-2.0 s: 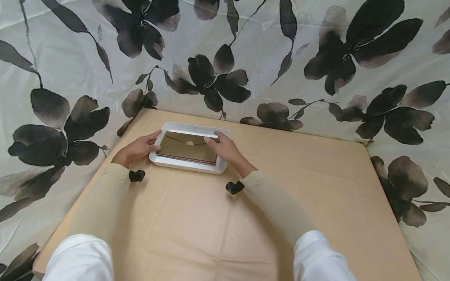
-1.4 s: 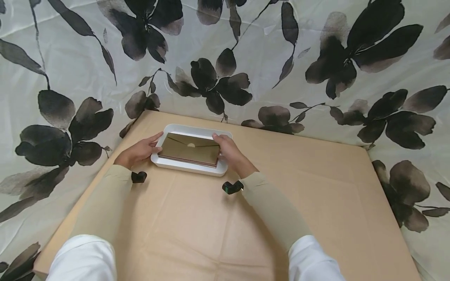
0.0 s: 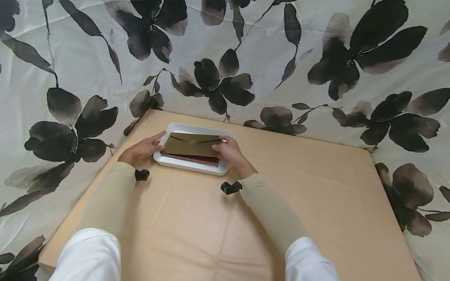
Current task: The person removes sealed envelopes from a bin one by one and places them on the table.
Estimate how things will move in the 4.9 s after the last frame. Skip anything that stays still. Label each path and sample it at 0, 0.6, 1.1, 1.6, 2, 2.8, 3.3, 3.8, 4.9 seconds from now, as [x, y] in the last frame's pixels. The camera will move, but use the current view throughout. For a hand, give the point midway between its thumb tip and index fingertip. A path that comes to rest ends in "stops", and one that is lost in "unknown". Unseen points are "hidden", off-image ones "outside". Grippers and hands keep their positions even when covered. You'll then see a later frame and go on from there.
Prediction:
gold envelope: [192, 145] [192, 145] [199, 143] [206, 141] [212, 142] [223, 142] [230, 144] [236, 144] [249, 144]
right hand: [214, 141] [213, 141] [221, 140] [229, 138] [236, 138] [248, 139] [255, 140] [262, 142] [274, 143]

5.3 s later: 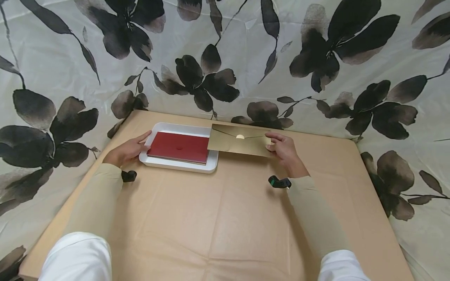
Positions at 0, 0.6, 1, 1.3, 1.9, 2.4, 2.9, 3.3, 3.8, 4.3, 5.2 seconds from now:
gold envelope: [240, 140] [246, 141] [250, 142] [254, 141] [263, 144] [266, 145] [271, 147] [275, 148] [278, 150] [285, 148] [294, 148]
right hand: [266, 139] [272, 140] [276, 142] [279, 141] [288, 144] [292, 146] [296, 148] [299, 149] [302, 150] [309, 148] [319, 148]

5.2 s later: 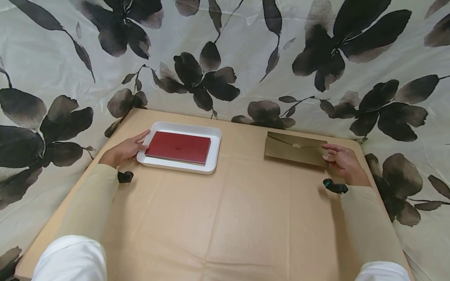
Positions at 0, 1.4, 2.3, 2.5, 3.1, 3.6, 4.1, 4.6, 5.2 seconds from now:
gold envelope: [296, 149] [304, 147] [309, 147] [310, 147] [313, 147] [316, 149] [319, 149] [321, 150] [323, 150]
right hand: [321, 150] [331, 149] [333, 147] [335, 147] [337, 148] [341, 149] [344, 151] stops

